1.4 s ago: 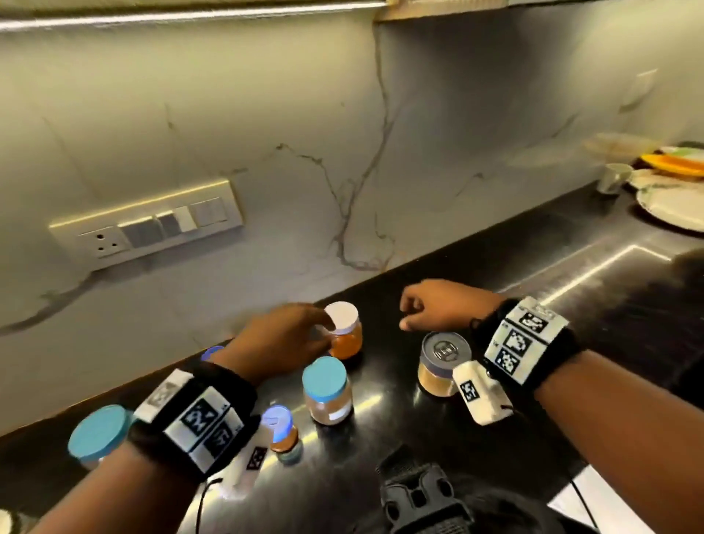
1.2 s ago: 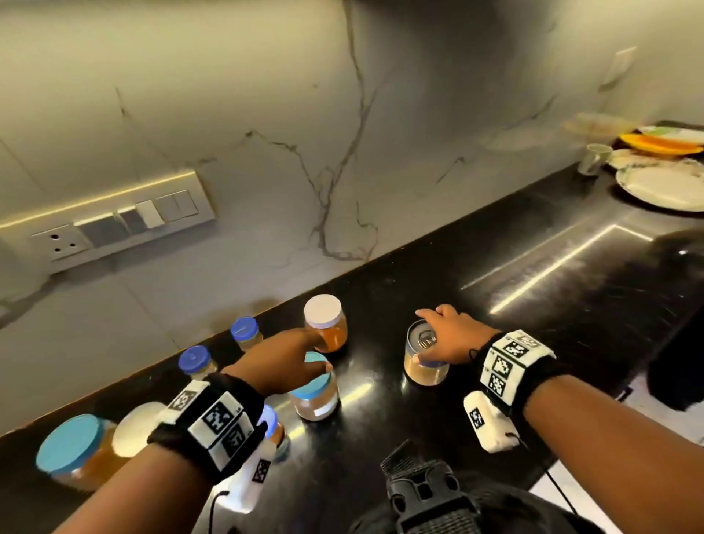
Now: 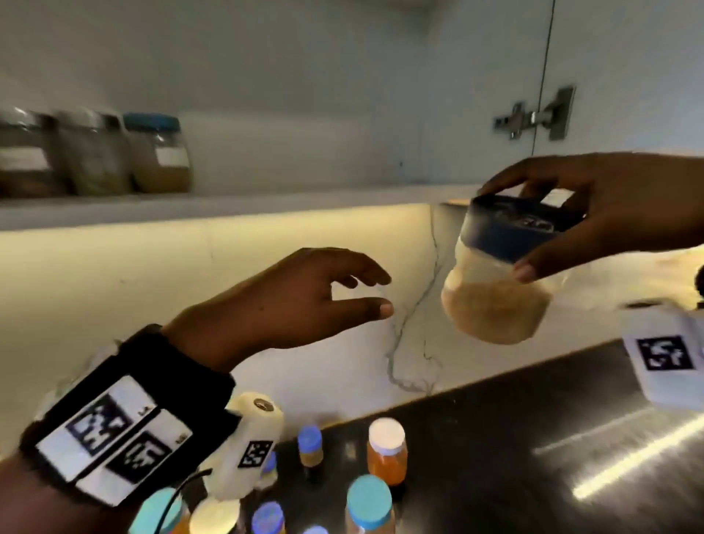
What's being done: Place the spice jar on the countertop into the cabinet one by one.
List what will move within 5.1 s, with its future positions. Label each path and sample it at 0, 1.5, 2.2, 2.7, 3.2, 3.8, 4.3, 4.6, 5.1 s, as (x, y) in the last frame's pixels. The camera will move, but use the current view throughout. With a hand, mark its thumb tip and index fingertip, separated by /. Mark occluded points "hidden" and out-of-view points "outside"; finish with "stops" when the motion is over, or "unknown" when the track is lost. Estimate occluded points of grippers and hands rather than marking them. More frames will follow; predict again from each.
grey-lidded jar of tan powder: (506, 273) (262, 154) (225, 160) (221, 164) stops
teal-lidded jar of brown powder: (370, 509) (370, 509) (370, 509) (370, 509) (370, 509) (370, 509) (363, 514) (371, 518) (426, 384)
left hand: (398, 306)/(397, 284) (272, 132)/(258, 113) (220, 150)/(214, 134) (216, 145)/(215, 104) (274, 116)/(272, 104) (325, 420)/(319, 407) (317, 522)/(311, 496) (309, 532)/(300, 509) (316, 427)/(314, 403)
right hand: (548, 276)/(474, 190) (285, 76)/(287, 83) (291, 121)/(289, 124) (278, 118)/(284, 122) (229, 95)/(226, 97) (318, 419)/(320, 411) outside/(355, 469) outside/(362, 474) (419, 396)/(396, 341)

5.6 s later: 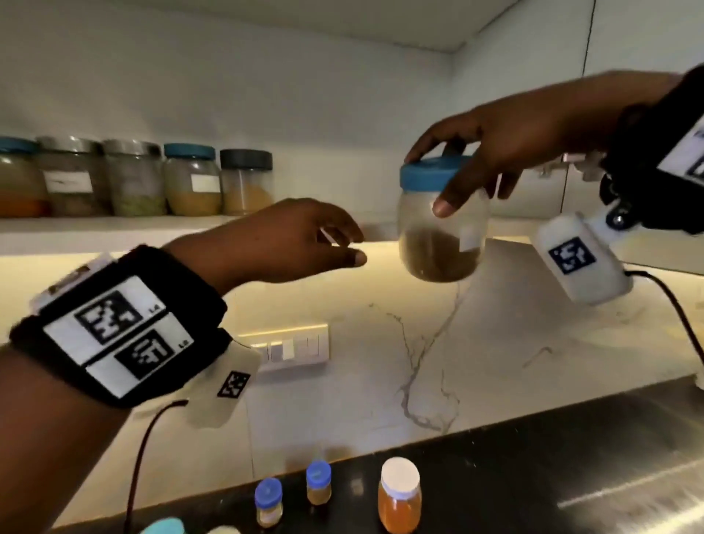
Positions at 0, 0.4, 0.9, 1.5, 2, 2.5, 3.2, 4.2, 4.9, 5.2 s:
teal-lidded jar of brown powder: (442, 220) (387, 125) (352, 176) (372, 178) (319, 183) (302, 185) stops
white-lidded jar of orange-red powder: (399, 497) (399, 497) (399, 497) (399, 497) (399, 497) (399, 497) (399, 497) (399, 497) (393, 495) (379, 469)
left hand: (370, 254)/(368, 239) (339, 126)/(334, 127) (301, 120)/(291, 121) (394, 155)/(393, 134) (326, 172)/(330, 150) (311, 170)/(310, 149) (318, 110)/(315, 103) (307, 452)/(306, 444) (316, 481)/(311, 480) (323, 453)/(321, 446)
right hand: (441, 209)/(400, 167) (380, 108)/(363, 103) (340, 162)/(333, 152) (413, 122)/(417, 133) (398, 125)/(403, 135) (396, 128)/(399, 138) (399, 122)/(402, 129) (366, 439)/(362, 437) (383, 504)/(386, 463) (369, 479)/(374, 435)

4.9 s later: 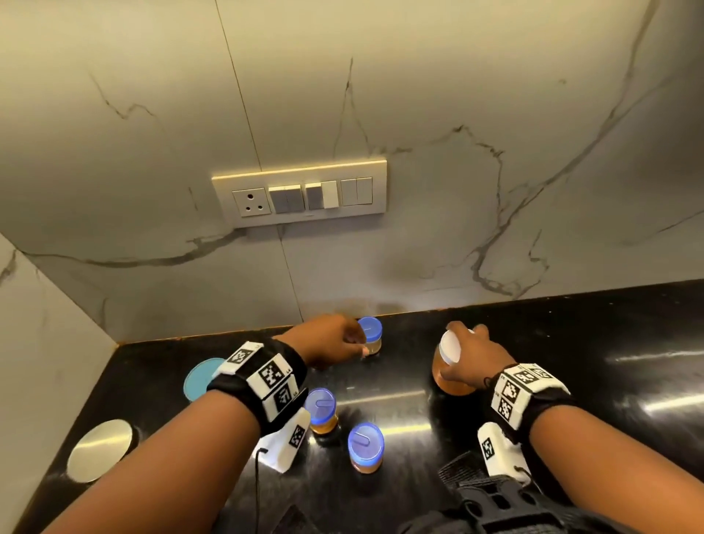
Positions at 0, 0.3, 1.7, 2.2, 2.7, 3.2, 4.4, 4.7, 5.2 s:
white-lidded jar of orange-red powder: (452, 363) (445, 350) hidden hidden hidden outside hidden hidden hidden
steel-lidded jar of brown powder: (103, 453) (103, 453) (103, 453) (103, 453) (103, 453) (103, 453) (103, 453) (103, 453) (105, 474)
left hand: (366, 350)/(361, 345) (376, 329)/(374, 318) unknown
right hand: (440, 372)/(447, 331) (431, 358)/(441, 308) unknown

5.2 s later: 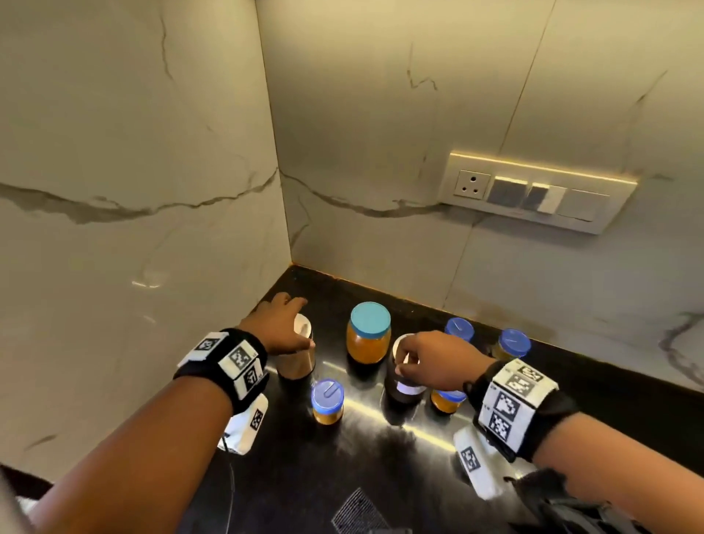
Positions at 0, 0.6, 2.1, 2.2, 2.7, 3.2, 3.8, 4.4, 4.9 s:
steel-lidded jar of brown powder: (295, 348) (296, 314) hidden hidden hidden outside outside outside outside
left hand: (311, 345)/(302, 300) (314, 320)/(303, 274) unknown
right hand: (399, 366)/(401, 370) (452, 342)/(448, 339) unknown

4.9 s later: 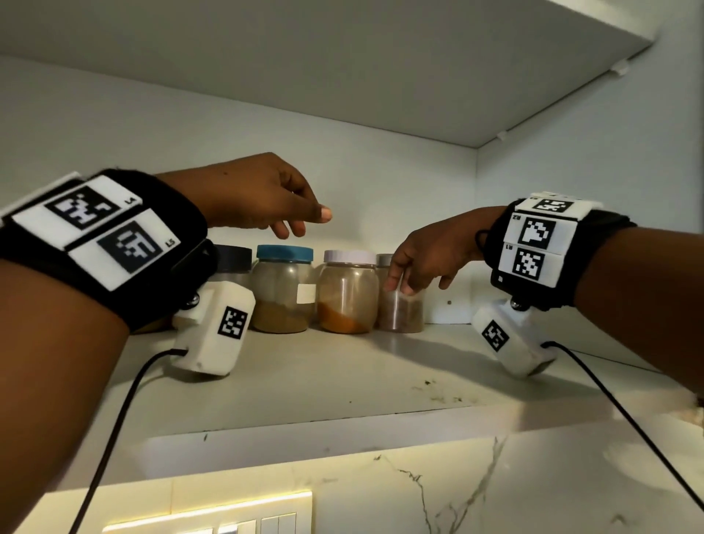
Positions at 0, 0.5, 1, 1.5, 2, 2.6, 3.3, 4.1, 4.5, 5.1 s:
teal-lidded jar of yellow turmeric: hidden hidden outside outside outside outside outside (433, 276) (458, 286) (443, 305)
left hand: (333, 207)/(322, 216) (347, 67)/(342, 102) outside unknown
right hand: (409, 292)/(390, 293) (494, 265)/(479, 265) outside outside outside outside outside (529, 218)/(536, 219) (497, 230)/(504, 235) (466, 204)/(463, 215)

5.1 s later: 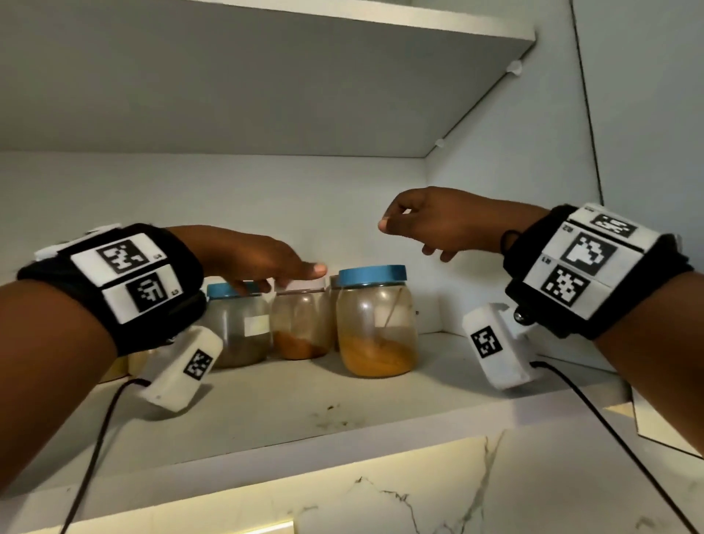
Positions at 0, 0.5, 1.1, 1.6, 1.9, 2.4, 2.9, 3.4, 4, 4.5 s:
teal-lidded jar of yellow turmeric: (375, 322) (415, 312) (430, 308) (411, 308) (411, 309) (411, 309) (411, 309) hidden hidden hidden
left hand: (342, 274)/(306, 280) (291, 297)/(293, 298) (283, 260)/(276, 268) stops
right hand: (378, 221)/(386, 230) (402, 311)/(376, 280) (419, 283)/(438, 266) (410, 298)/(427, 279) (419, 285)/(417, 259) (340, 281)/(330, 201) (21, 493)/(27, 399) outside outside outside

